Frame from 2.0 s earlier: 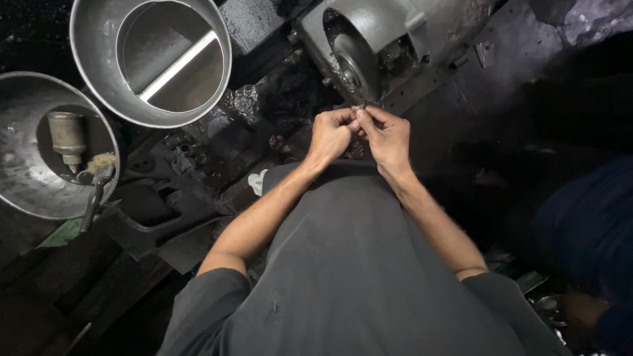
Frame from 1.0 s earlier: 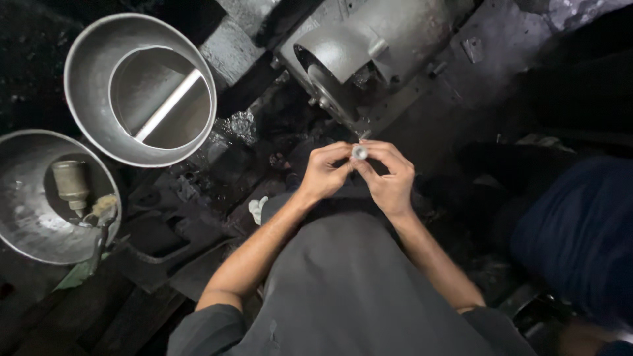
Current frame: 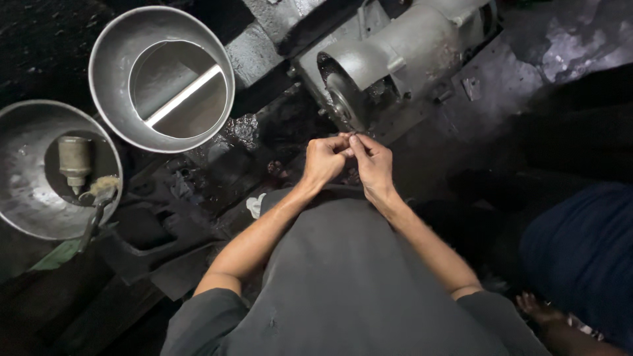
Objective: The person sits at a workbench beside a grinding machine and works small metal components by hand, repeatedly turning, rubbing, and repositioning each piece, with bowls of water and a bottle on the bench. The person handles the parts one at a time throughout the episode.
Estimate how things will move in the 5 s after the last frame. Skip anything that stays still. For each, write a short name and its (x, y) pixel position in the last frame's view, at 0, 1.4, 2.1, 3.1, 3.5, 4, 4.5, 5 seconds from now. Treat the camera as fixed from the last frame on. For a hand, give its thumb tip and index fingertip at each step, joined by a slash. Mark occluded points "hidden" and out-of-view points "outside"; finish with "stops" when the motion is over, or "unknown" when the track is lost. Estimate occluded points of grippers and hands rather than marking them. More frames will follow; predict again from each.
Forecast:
small metal valve with thin stem and round head: (352, 135) (363, 151) (349, 137) (362, 163) (353, 144) (352, 137) (358, 138) (364, 140)
left hand: (353, 149)/(348, 148) (362, 156)/(362, 149) (347, 150)/(346, 149) (363, 160)/(366, 156) (354, 160)/(352, 151) (352, 151)/(349, 148) (364, 147)/(368, 148) (369, 151)/(374, 154)
right hand: (353, 140)/(345, 136) (360, 155)/(368, 146) (350, 142)/(344, 140) (360, 160)/(367, 155) (354, 149)/(347, 145) (352, 142)/(346, 139) (358, 141)/(361, 135) (362, 147)/(368, 143)

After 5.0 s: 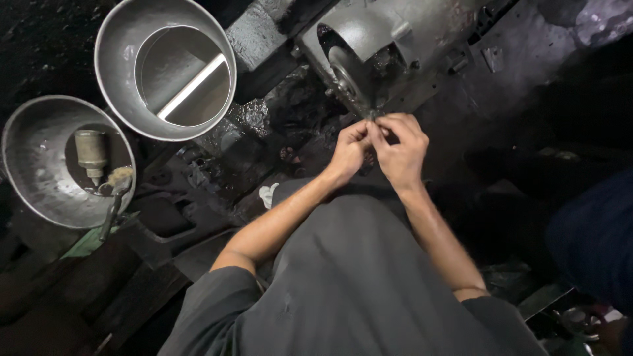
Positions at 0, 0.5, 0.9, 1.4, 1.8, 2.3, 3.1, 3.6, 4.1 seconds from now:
small metal valve with thin stem and round head: (372, 118) (365, 124) (361, 117) (368, 118) (381, 129) (358, 118) (374, 115) (357, 122) (355, 115)
left hand: (379, 130)/(384, 132) (363, 139)/(360, 132) (361, 130)/(360, 128) (370, 126)/(375, 133) (374, 141)/(375, 134) (358, 130)/(357, 128) (368, 128)/(373, 121) (356, 131)/(351, 122) (351, 123)/(350, 114)
right hand: (369, 126)/(375, 121) (363, 129)/(356, 124) (362, 120)/(352, 121) (367, 120)/(367, 116) (374, 135)/(376, 128) (361, 123)/(350, 123) (371, 128)/(373, 116) (357, 127)/(350, 121) (355, 119)/(352, 112)

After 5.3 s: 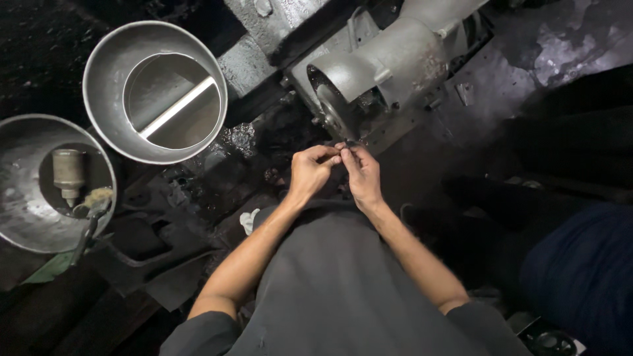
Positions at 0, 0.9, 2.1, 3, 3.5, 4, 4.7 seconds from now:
small metal valve with thin stem and round head: (345, 146) (351, 149) (341, 143) (355, 176) (358, 165) (360, 145) (362, 141)
left hand: (340, 158)/(338, 150) (355, 158)/(359, 160) (337, 153)/(342, 154) (339, 167)/(338, 157) (348, 158)/(351, 156) (353, 147)/(355, 144) (355, 142)/(357, 141)
right hand: (345, 151)/(339, 147) (349, 154)/(352, 150) (342, 149)/(339, 142) (354, 181)/(358, 174) (354, 168)/(360, 157) (361, 152)/(363, 147) (366, 144)/(367, 140)

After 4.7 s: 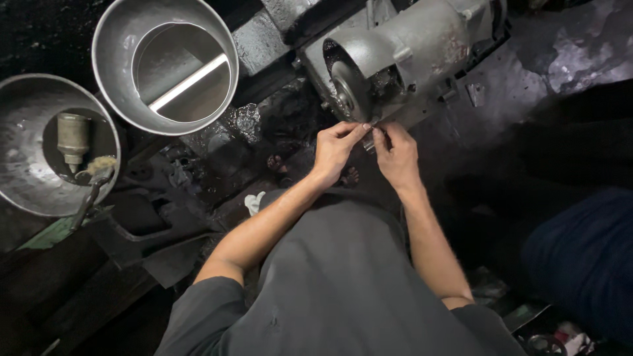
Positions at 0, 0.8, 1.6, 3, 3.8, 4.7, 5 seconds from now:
small metal valve with thin stem and round head: (373, 126) (374, 122) (374, 116) (371, 115) (372, 124) (262, 154) (208, 110)
left hand: (366, 127)/(368, 126) (368, 124)/(369, 122) (367, 121)/(367, 117) (365, 118)/(363, 113) (368, 123)/(367, 120) (229, 178)/(225, 167) (157, 220)/(153, 212)
right hand: (377, 129)/(378, 125) (377, 124)/(379, 122) (372, 115)/(372, 119) (369, 113)/(368, 116) (374, 118)/(379, 132) (263, 146)/(261, 146) (206, 105)/(204, 98)

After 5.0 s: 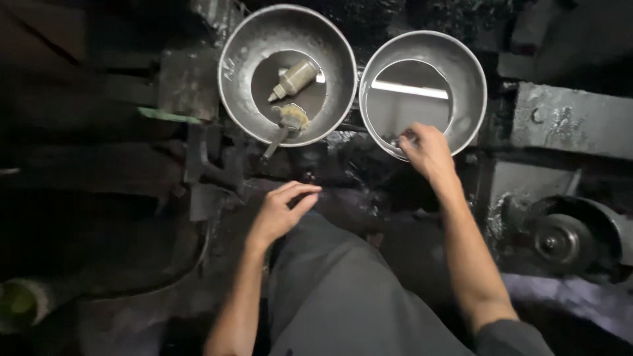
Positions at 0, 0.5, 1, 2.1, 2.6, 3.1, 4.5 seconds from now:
small metal valve with thin stem and round head: (400, 141) (405, 124) (399, 122) (403, 114) (416, 110) (432, 128) (491, 275)
left hand: (314, 197)/(315, 187) (261, 161)/(264, 153) (269, 134)/(272, 120) (284, 129)/(290, 117) (287, 126)/(294, 113) (304, 132)/(312, 122) (491, 281)/(479, 280)
right hand: (403, 138)/(406, 132) (414, 119)/(414, 111) (400, 121)/(398, 115) (400, 120)/(406, 105) (416, 113)/(423, 107) (427, 128)/(436, 121) (490, 277)/(499, 266)

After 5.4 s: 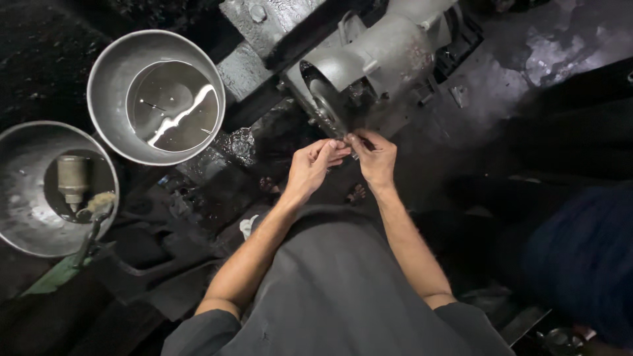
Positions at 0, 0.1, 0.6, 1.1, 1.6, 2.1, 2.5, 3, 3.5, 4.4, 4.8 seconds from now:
small metal valve with thin stem and round head: (346, 142) (348, 143) (345, 140) (355, 143) (354, 130) (349, 138) (348, 138) (347, 137) (352, 137) (345, 136) (325, 146)
left hand: (331, 143)/(343, 144) (331, 143)/(342, 144) (332, 142)/(341, 142) (343, 147)/(351, 147) (348, 143)/(355, 139) (337, 145)/(345, 142) (336, 143)/(345, 141) (336, 136)/(345, 136) (340, 138)/(349, 137) (332, 139)/(341, 138) (311, 154)/(318, 148)
right hand: (353, 136)/(353, 131) (352, 135)/(351, 133) (349, 140)/(351, 136) (362, 141)/(361, 137) (362, 128)/(363, 119) (354, 133)/(356, 128) (352, 132)/(354, 127) (354, 132)/(357, 125) (359, 131)/(362, 126) (350, 133)/(354, 128) (334, 150)/(337, 144)

